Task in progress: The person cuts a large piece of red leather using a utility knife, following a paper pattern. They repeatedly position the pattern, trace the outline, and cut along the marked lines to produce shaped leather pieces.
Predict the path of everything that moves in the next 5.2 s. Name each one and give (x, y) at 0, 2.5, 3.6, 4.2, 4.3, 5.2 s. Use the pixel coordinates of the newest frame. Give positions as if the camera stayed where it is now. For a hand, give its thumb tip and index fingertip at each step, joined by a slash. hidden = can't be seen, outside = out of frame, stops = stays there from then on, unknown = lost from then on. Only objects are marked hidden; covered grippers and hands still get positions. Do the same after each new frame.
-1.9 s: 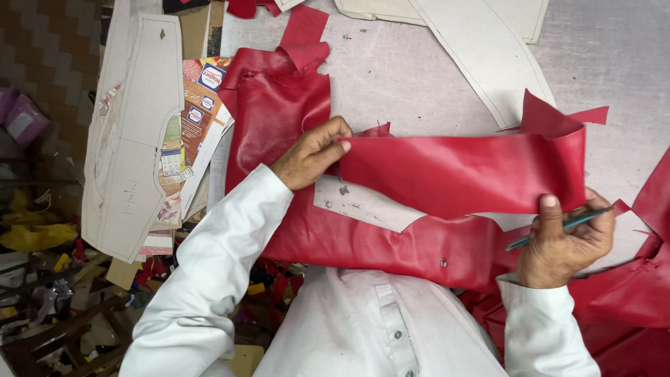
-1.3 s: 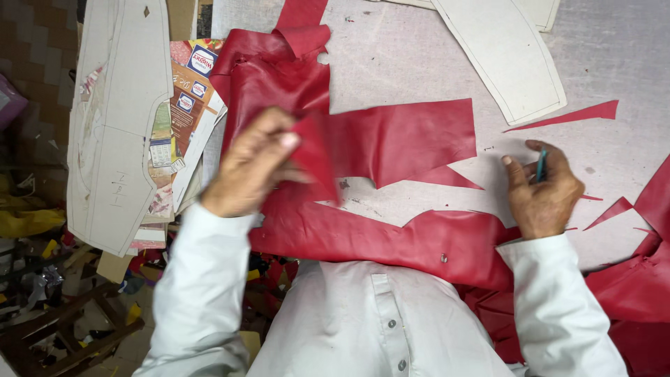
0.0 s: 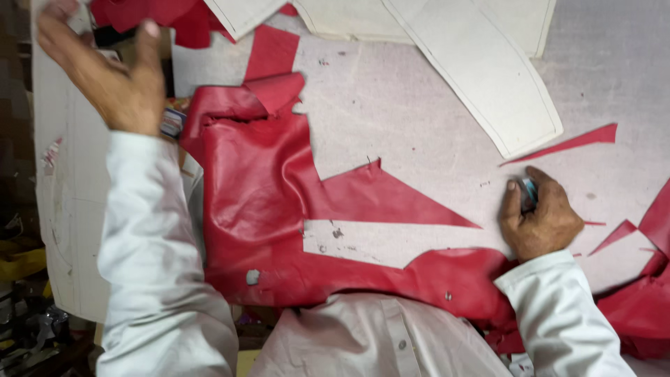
large red leather hide: (335, 274) (338, 200) (348, 216) (252, 264) (245, 284) (240, 298)
teal utility knife: (529, 192) hidden (602, 319) (530, 285) (475, 203) (332, 231)
left hand: (144, 35)/(67, 2) (186, 235)/(185, 243) (205, 237)/(173, 241) (217, 345)/(203, 328) (224, 370)/(209, 351) outside

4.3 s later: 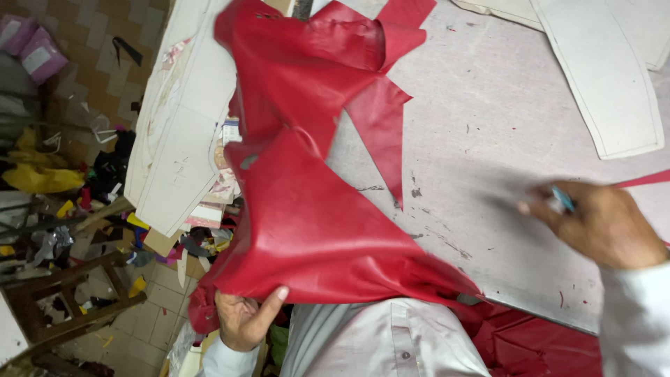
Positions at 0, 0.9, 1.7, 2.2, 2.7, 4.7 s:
large red leather hide: (309, 225) (318, 228) (481, 165) (469, 164) (425, 156) hidden
teal utility knife: (562, 199) (446, 172) outside (610, 327) (649, 274) outside
left hand: (280, 292)/(272, 269) (228, 324)/(219, 316) (446, 165)/(438, 104) (480, 266)/(478, 217) (439, 267)/(439, 231) unknown
right hand: (530, 212)/(538, 199) (420, 177)/(427, 164) (659, 279)/outside (569, 305)/(563, 293) (615, 264)/(614, 251) outside

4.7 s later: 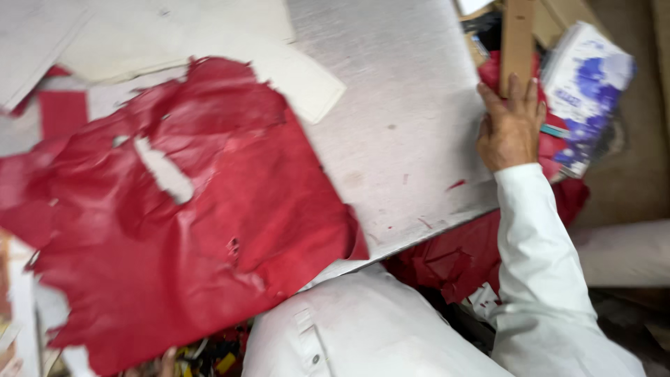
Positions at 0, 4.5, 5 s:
large red leather hide: hidden (259, 180) (254, 146)

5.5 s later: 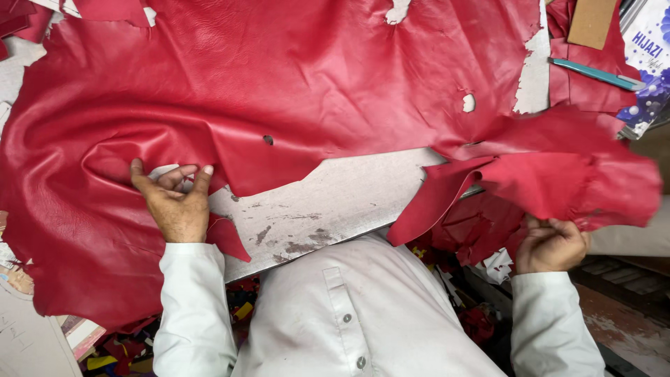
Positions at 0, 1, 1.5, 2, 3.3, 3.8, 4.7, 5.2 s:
large red leather hide: (304, 89) (249, 116) (215, 121) (237, 104) (287, 104) (294, 126) (286, 129) (290, 145)
left hand: (211, 173)/(142, 159) (116, 293)/(58, 318) outside outside (229, 208)/(232, 201) (247, 231)/(249, 215) (53, 174)/(28, 176) (56, 185)/(32, 183)

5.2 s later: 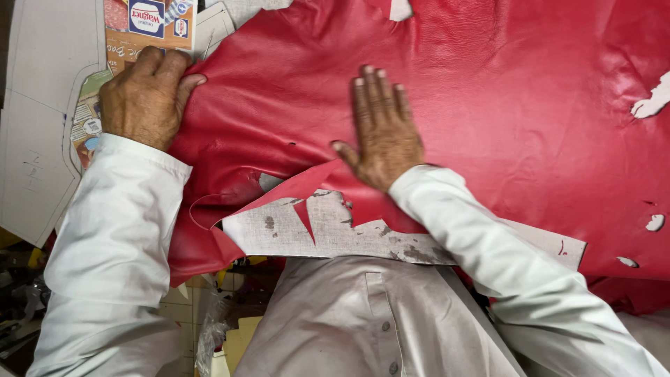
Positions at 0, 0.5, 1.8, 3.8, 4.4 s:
large red leather hide: (440, 136) (440, 116) (416, 183) stops
left hand: (201, 81)/(181, 69) (219, 86)/(203, 69) (342, 137)/(302, 82) (327, 130)/(259, 81) (325, 124)/(262, 77)
right hand: (333, 145)/(358, 79) (353, 161)/(355, 88) (375, 235)/(370, 174) outside outside

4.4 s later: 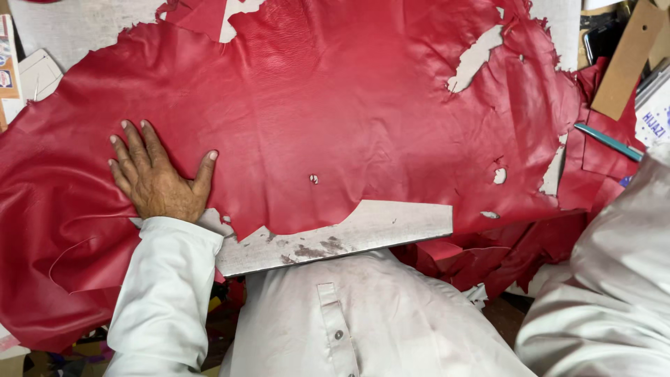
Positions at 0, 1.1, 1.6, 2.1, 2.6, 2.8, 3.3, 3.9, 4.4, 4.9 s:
white paper pattern with diamond cutout: hidden (377, 133) (353, 137) (354, 130) (349, 130) (316, 129) (326, 131) (318, 128) (343, 130) (358, 132)
left hand: (217, 154)/(141, 122) (244, 179)/(226, 141) (223, 165)/(208, 141) (219, 158)/(207, 136) (210, 161)/(201, 139) (206, 162)/(199, 140) (199, 164)/(195, 146) (197, 165)/(195, 145) (202, 165)/(199, 143) (216, 164)/(212, 141)
right hand: (598, 153)/(595, 142) (485, 180)/(494, 166) (465, 195)/(489, 180) (450, 189)/(470, 174) (460, 201)/(464, 189) (394, 223)/(396, 214) (400, 216)/(426, 198) (463, 209)/(500, 185) (443, 214)/(474, 189) (461, 209)/(472, 193)

